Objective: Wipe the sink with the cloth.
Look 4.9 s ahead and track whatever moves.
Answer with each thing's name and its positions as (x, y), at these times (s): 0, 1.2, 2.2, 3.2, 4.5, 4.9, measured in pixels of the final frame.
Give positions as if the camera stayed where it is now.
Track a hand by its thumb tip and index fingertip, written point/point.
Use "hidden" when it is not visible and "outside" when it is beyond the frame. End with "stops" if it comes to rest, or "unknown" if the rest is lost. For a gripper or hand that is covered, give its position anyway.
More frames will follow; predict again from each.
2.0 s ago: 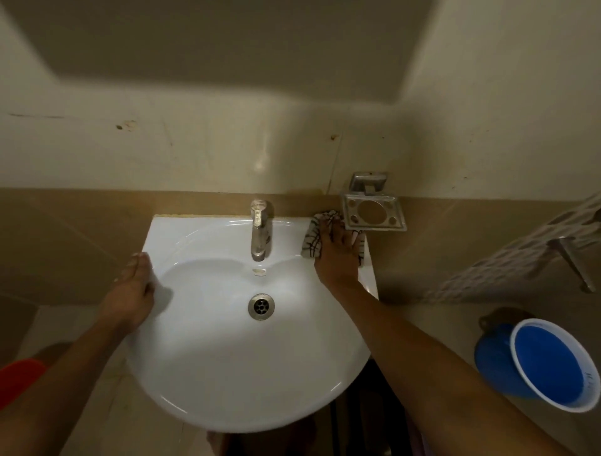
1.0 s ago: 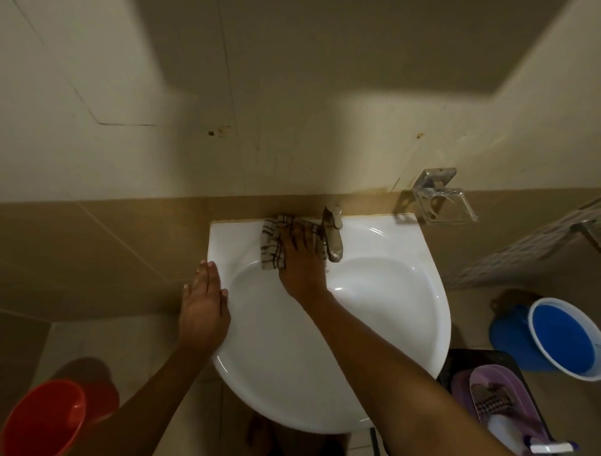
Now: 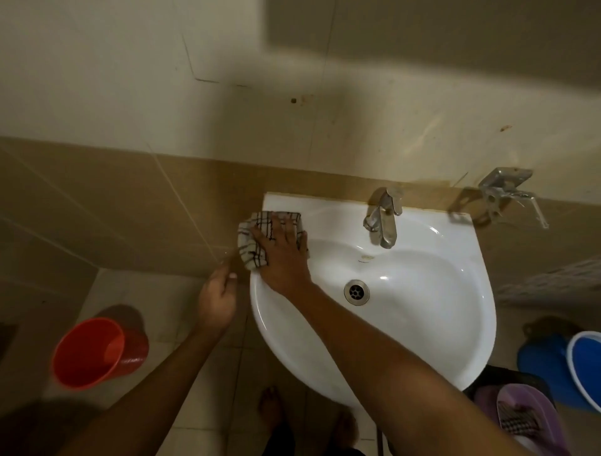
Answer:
beige plaid cloth: (269, 237) (502, 343) (446, 313) (319, 335) hidden (320, 261)
left hand: (232, 275)/(229, 258) (282, 344)/(269, 313) (272, 308)/(263, 269) (270, 304)/(263, 264) unknown
right hand: (251, 263)/(255, 224) (517, 368)/(498, 338) (451, 329)/(434, 308) (315, 356)/(306, 324) unknown

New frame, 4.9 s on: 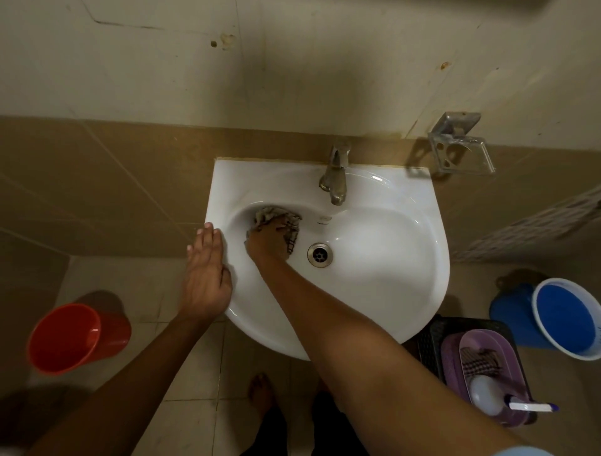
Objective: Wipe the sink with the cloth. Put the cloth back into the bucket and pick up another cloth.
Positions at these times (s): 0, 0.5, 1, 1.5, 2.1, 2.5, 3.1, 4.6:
beige plaid cloth: (278, 226) (274, 280) (292, 262) (316, 277) (383, 313) (503, 348) (538, 358) (497, 340)
left hand: (223, 267)/(216, 229) (220, 269)/(213, 229) (233, 229)/(242, 220) (290, 261)/(299, 256) (428, 325)/(421, 286) (559, 352)/(513, 315) (540, 348)/(543, 335) (495, 343)/(501, 337)
right hand: (257, 229)/(285, 222) (265, 296)/(262, 270) (318, 265)/(301, 258) (346, 269)/(322, 257) (402, 318)/(392, 286) (514, 344)/(496, 318) (546, 357)/(549, 340) (520, 355)/(513, 347)

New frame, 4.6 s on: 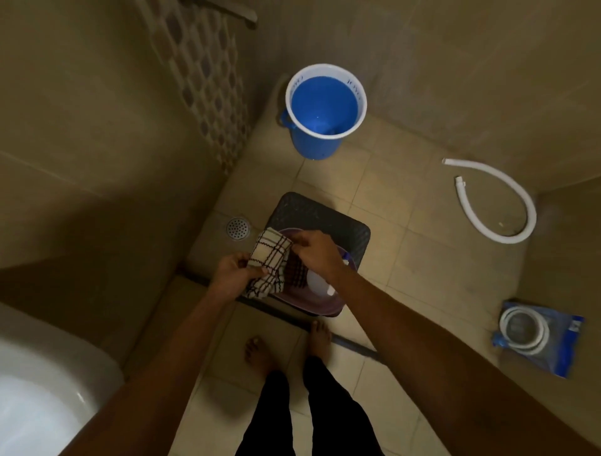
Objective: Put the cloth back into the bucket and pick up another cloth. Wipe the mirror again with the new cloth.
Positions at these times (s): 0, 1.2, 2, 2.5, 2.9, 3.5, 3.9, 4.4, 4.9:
beige plaid cloth: (269, 262) (254, 266) (299, 261) (296, 267) (296, 267) (296, 267) (296, 267) (296, 267) hidden
dark checkered cloth: (295, 271) (285, 260) (347, 274) (336, 270) (286, 287) outside outside hidden hidden
left hand: (266, 274)/(262, 264) (250, 278)/(246, 267) (291, 271)/(287, 272) (299, 258)/(294, 261) (266, 284)/(291, 278) outside unknown
right hand: (295, 245)/(288, 240) (304, 260)/(287, 245) (357, 277)/(357, 267) (348, 271)/(347, 258) (297, 282)/(284, 270) outside outside unknown

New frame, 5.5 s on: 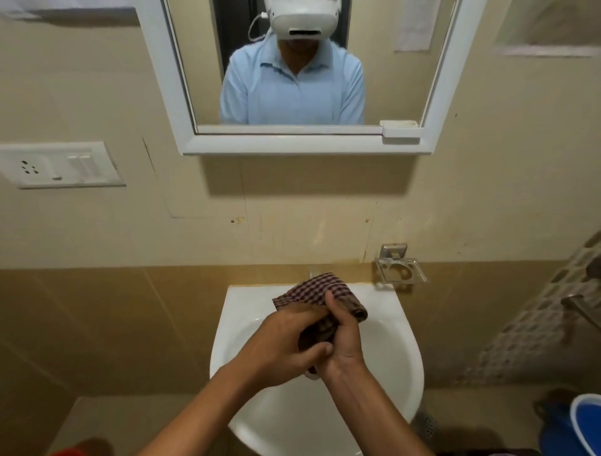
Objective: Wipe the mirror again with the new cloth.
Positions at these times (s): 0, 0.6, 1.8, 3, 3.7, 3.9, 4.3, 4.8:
dark checkered cloth: (321, 301) outside outside outside outside outside outside outside
left hand: (329, 340)/(337, 310) outside outside outside outside outside outside outside
right hand: (322, 288)/(302, 294) outside outside outside outside outside outside outside

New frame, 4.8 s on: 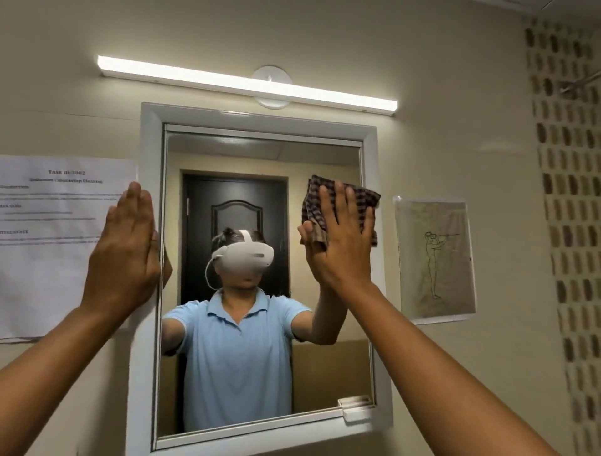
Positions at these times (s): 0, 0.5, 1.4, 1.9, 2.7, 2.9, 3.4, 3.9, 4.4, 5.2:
dark checkered cloth: (341, 211) (308, 244) (337, 258) (262, 289) (211, 345) (272, 295) (345, 320) (211, 320) (219, 397) (344, 360)
left hand: (155, 233)/(144, 189) (153, 248)/(144, 205) (151, 255)/(144, 212) (144, 275)/(142, 229) (138, 307)/(140, 255) (139, 320)/(141, 267) (142, 321)/(140, 272) (146, 318)/(141, 276) (142, 324)/(138, 278) (143, 325)/(137, 281)
right hand: (310, 223)/(327, 189) (267, 254)/(297, 219) (305, 273)/(325, 238) (220, 311)/(241, 265) (195, 384)/(184, 334) (247, 325)/(245, 279) (309, 331)/(337, 297) (167, 348)/(190, 296) (193, 437)/(199, 379) (308, 373)/(338, 338)

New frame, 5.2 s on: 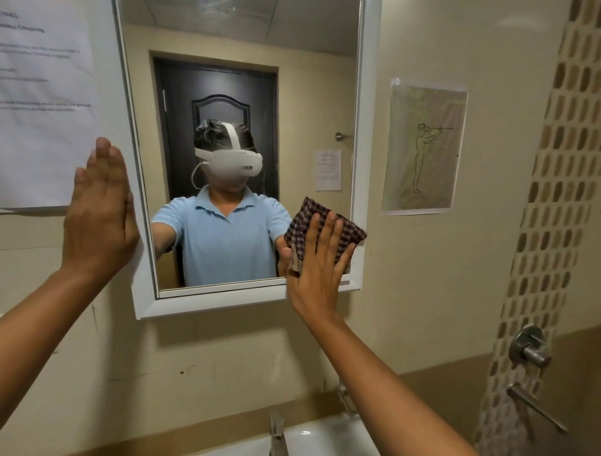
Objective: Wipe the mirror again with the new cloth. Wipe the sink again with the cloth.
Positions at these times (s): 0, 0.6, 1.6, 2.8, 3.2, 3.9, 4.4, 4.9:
dark checkered cloth: (324, 235) (216, 261) outside (349, 443) (342, 434) outside outside outside
left hand: (127, 194)/(112, 147) (130, 231)/(112, 184) outside outside outside outside outside outside
right hand: (291, 244)/(320, 218) (185, 278)/(203, 239) outside outside/(335, 435) (320, 449)/(327, 420) outside outside/(238, 450) outside

